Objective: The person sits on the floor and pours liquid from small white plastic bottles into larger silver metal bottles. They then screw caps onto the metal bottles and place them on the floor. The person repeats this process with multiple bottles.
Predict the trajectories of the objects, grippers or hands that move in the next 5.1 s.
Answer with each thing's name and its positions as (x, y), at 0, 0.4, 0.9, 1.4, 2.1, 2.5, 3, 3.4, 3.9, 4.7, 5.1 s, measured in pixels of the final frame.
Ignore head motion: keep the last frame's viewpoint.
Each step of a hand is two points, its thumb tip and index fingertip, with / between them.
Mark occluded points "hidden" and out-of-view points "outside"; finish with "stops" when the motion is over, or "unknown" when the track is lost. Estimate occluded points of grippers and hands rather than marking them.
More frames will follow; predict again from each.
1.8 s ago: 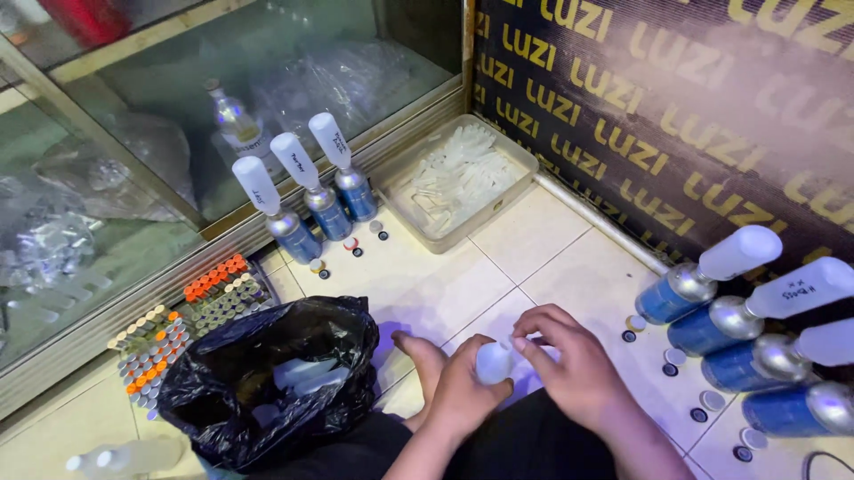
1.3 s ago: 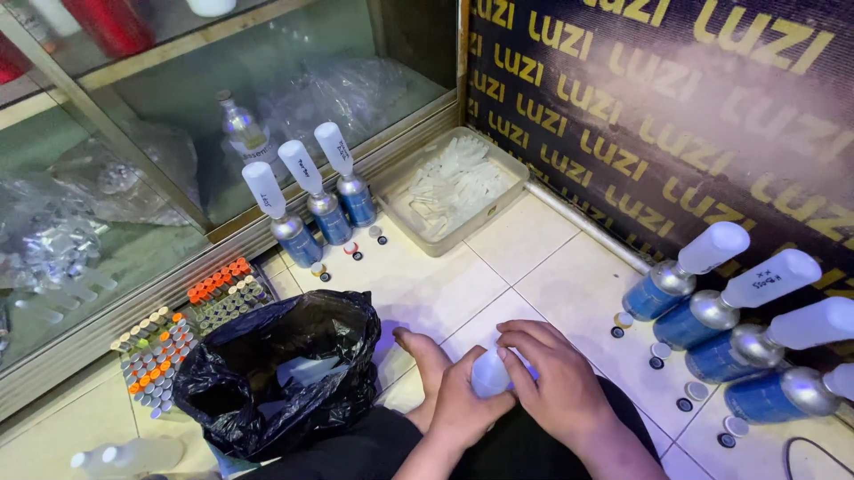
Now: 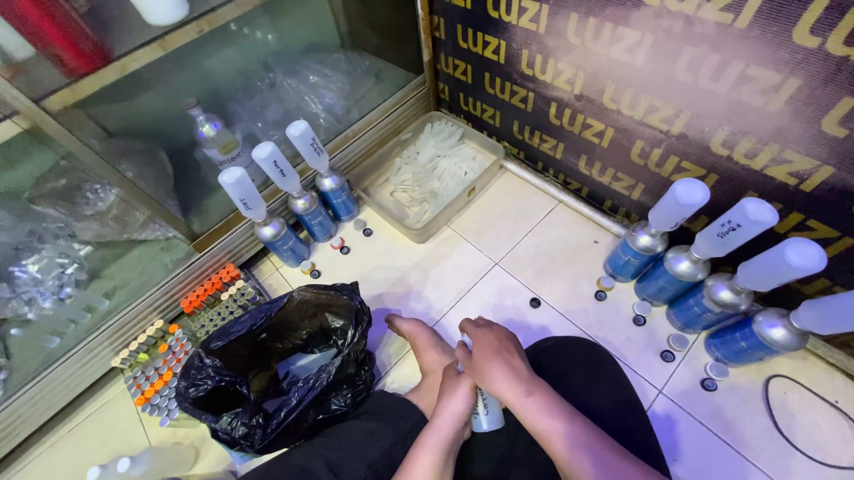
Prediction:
small white plastic bottle: (484, 404) (477, 399) (494, 368) (499, 382) (456, 350) (450, 344) (458, 335) (446, 332) (452, 337) (478, 353) (473, 349)
small black cap: (535, 303) (535, 303) (535, 303) (535, 303) (535, 303) (535, 303) (535, 303) (526, 299) (463, 311) (478, 322) (485, 327)
left hand: (487, 366)/(488, 359) (492, 376)/(494, 378) (514, 381)/(503, 361) (525, 378)/(513, 367) (481, 359)/(464, 336) (476, 350)/(454, 336) (487, 339)/(465, 330) (482, 342)/(453, 322) (471, 347)/(456, 323) (496, 369)/(489, 345) (491, 363)/(480, 348)
right hand: (462, 344)/(465, 335) (460, 327)/(464, 330) (515, 290)/(504, 287) (451, 336)/(461, 334) (550, 277)/(534, 289) (568, 449)/(599, 450) (582, 331)/(592, 340) (533, 305)/(528, 300) (472, 327)/(457, 294) (475, 338)/(511, 334) (479, 338)/(520, 340)

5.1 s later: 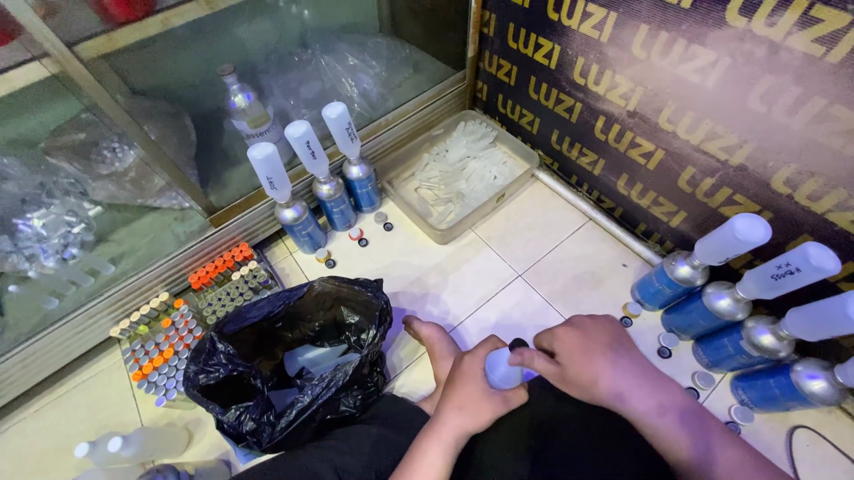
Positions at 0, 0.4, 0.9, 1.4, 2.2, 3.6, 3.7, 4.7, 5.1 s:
small white plastic bottle: (503, 369) (514, 386) (511, 401) (506, 359) (305, 356) (276, 397) stops
small black cap: (518, 347) (533, 361) hidden hidden hidden hidden hidden hidden hidden
small white plastic bottle: (733, 239) (733, 239) (733, 239) (733, 239) (733, 239) (733, 239) (733, 239) (732, 231) (701, 224)
silver metal bottle with blue label: (670, 281) (670, 281) (670, 281) (670, 281) (670, 281) (670, 281) (670, 281) (680, 269) (661, 264)
black plastic bag: (290, 363) (290, 363) (290, 363) (290, 363) (284, 362) (271, 351) stops
left hand: (521, 386)/(509, 368) (535, 407)/(537, 377) (533, 427)/(527, 396) (523, 369)/(496, 346) (307, 432)/(324, 426) (417, 426)/(400, 377) (453, 442)/(439, 391) (489, 385)/(485, 366) (478, 396)/(469, 372)
right hand: (511, 358)/(552, 365) (511, 388)/(530, 362) (510, 366)/(534, 375) (500, 329)/(524, 357) (302, 354)/(303, 338) (576, 389)/(565, 364) (598, 400)/(581, 367) (683, 245)/(697, 247) (663, 238)/(673, 240)

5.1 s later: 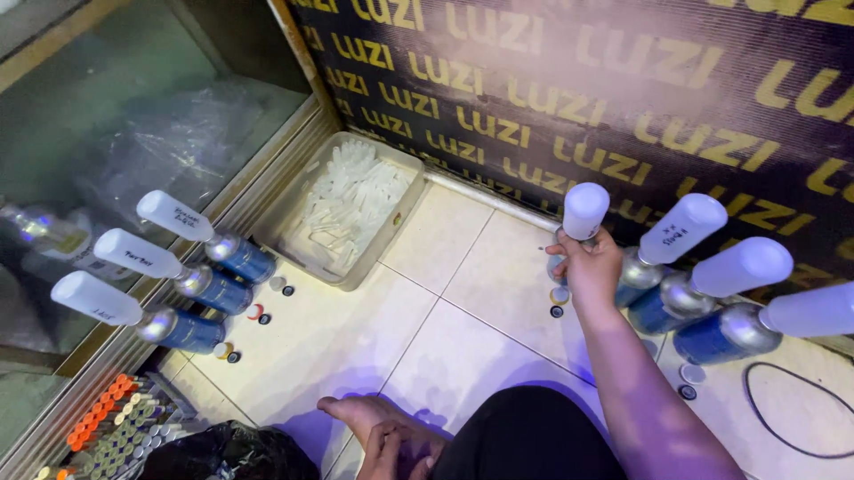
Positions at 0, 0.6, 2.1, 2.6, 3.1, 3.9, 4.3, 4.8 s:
small white plastic bottle: (584, 212) (460, 244) (418, 320) (416, 316) (427, 296) (417, 301) stops
silver metal bottle with blue label: (564, 260) (454, 294) (426, 348) (427, 342) stops
left hand: (429, 462)/(413, 436) (426, 447)/(407, 426) (451, 375)/(400, 313) (447, 360)/(420, 316) (449, 364)/(418, 324) stops
right hand: (559, 231)/(570, 228) (445, 277)/(455, 273) (463, 330)/(448, 282) (406, 347)/(400, 289) (411, 319)/(426, 272) (394, 328)/(412, 277) stops

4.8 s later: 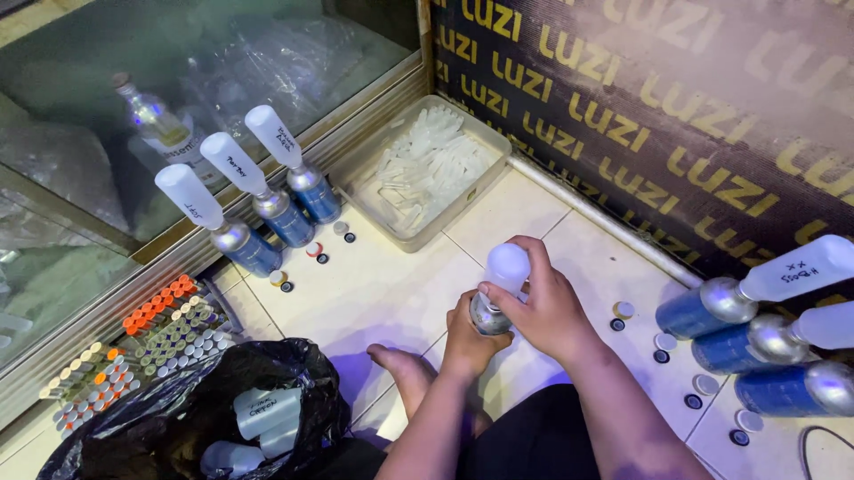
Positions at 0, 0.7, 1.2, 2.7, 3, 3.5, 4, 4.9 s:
small white plastic bottle: (506, 269) (504, 272) (508, 270) (500, 272) (511, 271) (506, 274) (507, 278) (541, 264)
right hand: (484, 289)/(509, 245) (486, 293)/(506, 248) (489, 289)/(512, 246) (483, 296)/(503, 249) (493, 290)/(518, 245) (488, 294)/(513, 245) (486, 299)/(510, 257) (539, 261)/(565, 235)

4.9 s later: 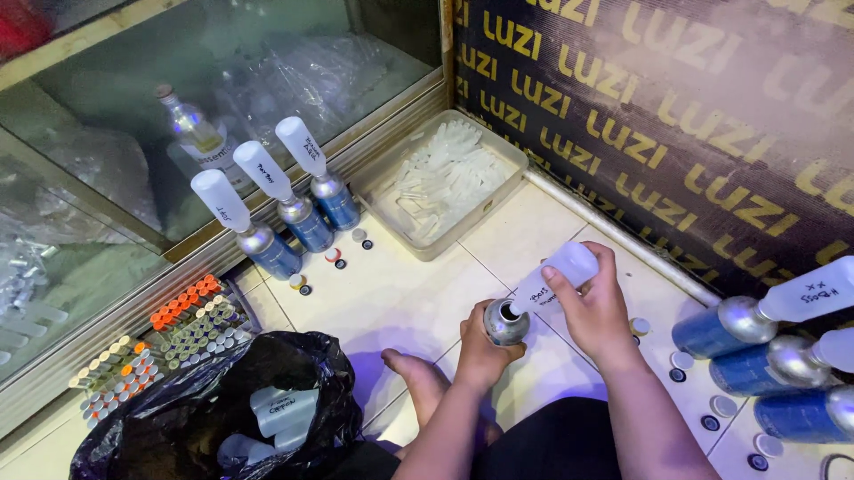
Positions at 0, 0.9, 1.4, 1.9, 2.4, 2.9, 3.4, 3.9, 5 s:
small white plastic bottle: (556, 276) (555, 275) (558, 276) (562, 275) (571, 277) (596, 265) (575, 265) (556, 285) (558, 287)
silver metal bottle with blue label: (504, 323) (506, 323) (506, 322) (506, 321) (505, 322) (503, 338) (501, 350) stops
left hand: (525, 351)/(501, 305) (524, 350)/(501, 305) (527, 351)/(502, 305) (525, 349)/(501, 304) (525, 352)/(500, 307) (525, 365)/(499, 323) (527, 374)/(495, 331) (530, 376)/(501, 333) (534, 381)/(496, 332)
right hand: (555, 273)/(581, 249) (555, 271)/(582, 248) (553, 269)/(581, 248) (561, 268)/(588, 251) (575, 260)/(594, 251) (621, 258)/(587, 261) (588, 297)/(570, 265) (551, 309)/(554, 279) outside

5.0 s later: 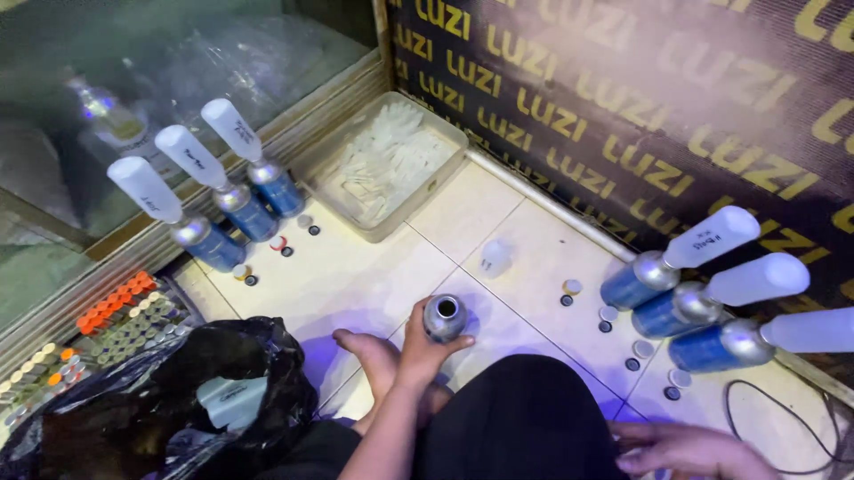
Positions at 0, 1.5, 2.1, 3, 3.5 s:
silver metal bottle with blue label: (444, 319) (440, 305) (442, 306) (385, 367) (395, 393)
white cap with yellowish rim: (571, 287) (570, 279) (522, 323) (393, 319) (375, 385)
left hand: (474, 340)/(439, 300) (464, 325)/(437, 287) (463, 330)/(436, 289) (415, 407)/(381, 351) (422, 449)/(392, 383)
right hand: (623, 466)/(604, 425) (567, 288)/(567, 268) (517, 337)/(508, 319) (422, 311)/(409, 293) (415, 378)/(364, 355)

